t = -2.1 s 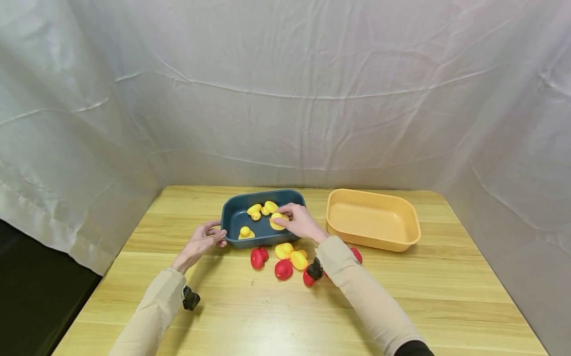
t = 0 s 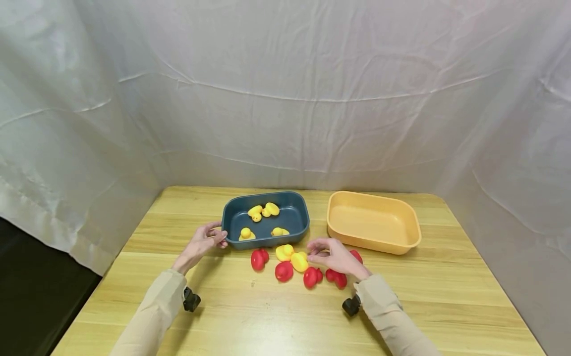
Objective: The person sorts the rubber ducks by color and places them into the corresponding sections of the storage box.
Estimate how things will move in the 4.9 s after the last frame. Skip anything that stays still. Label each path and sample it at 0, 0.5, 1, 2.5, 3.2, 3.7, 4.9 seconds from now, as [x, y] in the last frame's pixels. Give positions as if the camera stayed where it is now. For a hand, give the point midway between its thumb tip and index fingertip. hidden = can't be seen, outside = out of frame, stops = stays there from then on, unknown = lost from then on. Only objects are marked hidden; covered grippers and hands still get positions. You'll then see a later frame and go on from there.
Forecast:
yellow rubber duck: [300, 261] [300, 261] [300, 261] [299, 261] [301, 258] [301, 252] [302, 228]
right hand: [309, 254] [309, 256] [309, 256] [304, 259] [304, 255] [305, 250] [304, 226]

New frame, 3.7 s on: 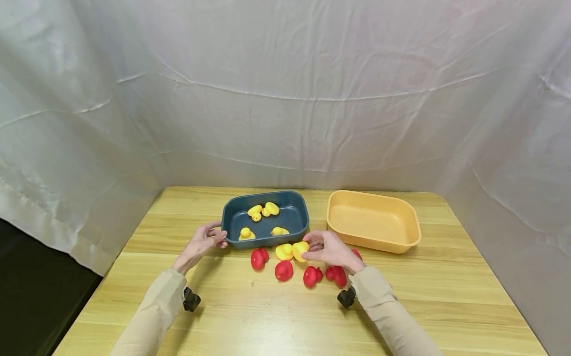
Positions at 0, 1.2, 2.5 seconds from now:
yellow rubber duck: [301, 251] [301, 227] [294, 209]
right hand: [304, 250] [304, 226] [296, 207]

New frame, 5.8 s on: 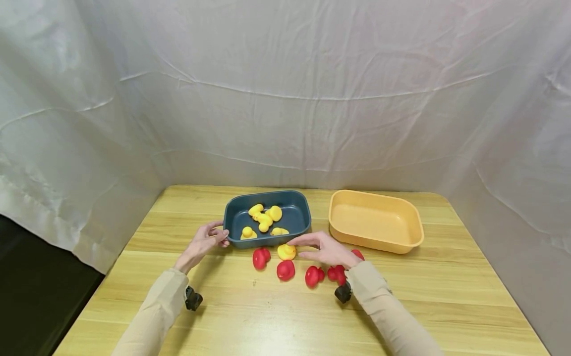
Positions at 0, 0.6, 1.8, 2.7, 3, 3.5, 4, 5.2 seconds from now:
yellow rubber duck: [286, 251] [287, 251] [301, 259] [301, 259] [301, 259] [301, 259] [301, 255] [300, 233]
right hand: [295, 251] [294, 252] [301, 256] [301, 260] [301, 261] [301, 260] [301, 255] [300, 232]

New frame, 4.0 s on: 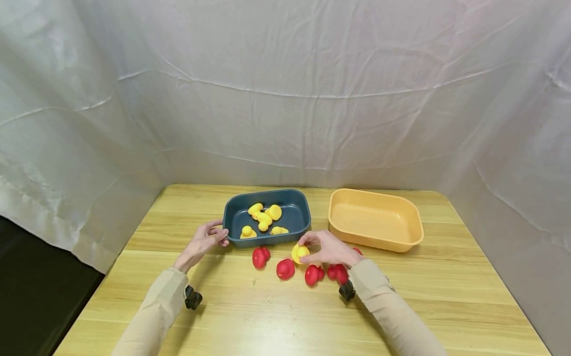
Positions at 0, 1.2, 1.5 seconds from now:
yellow rubber duck: [301, 254] [299, 232] [299, 226]
right hand: [301, 254] [300, 231] [300, 226]

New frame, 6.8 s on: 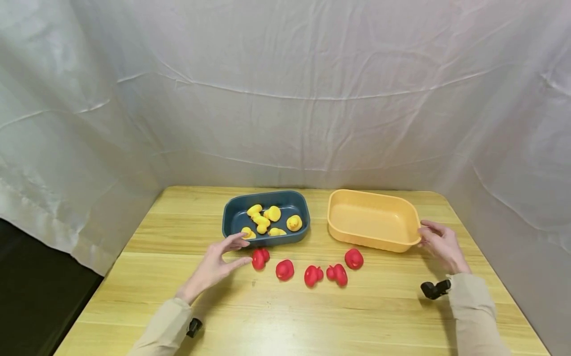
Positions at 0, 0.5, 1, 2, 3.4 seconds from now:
left hand: [252, 247] [262, 256] [263, 260] [262, 270] [267, 258]

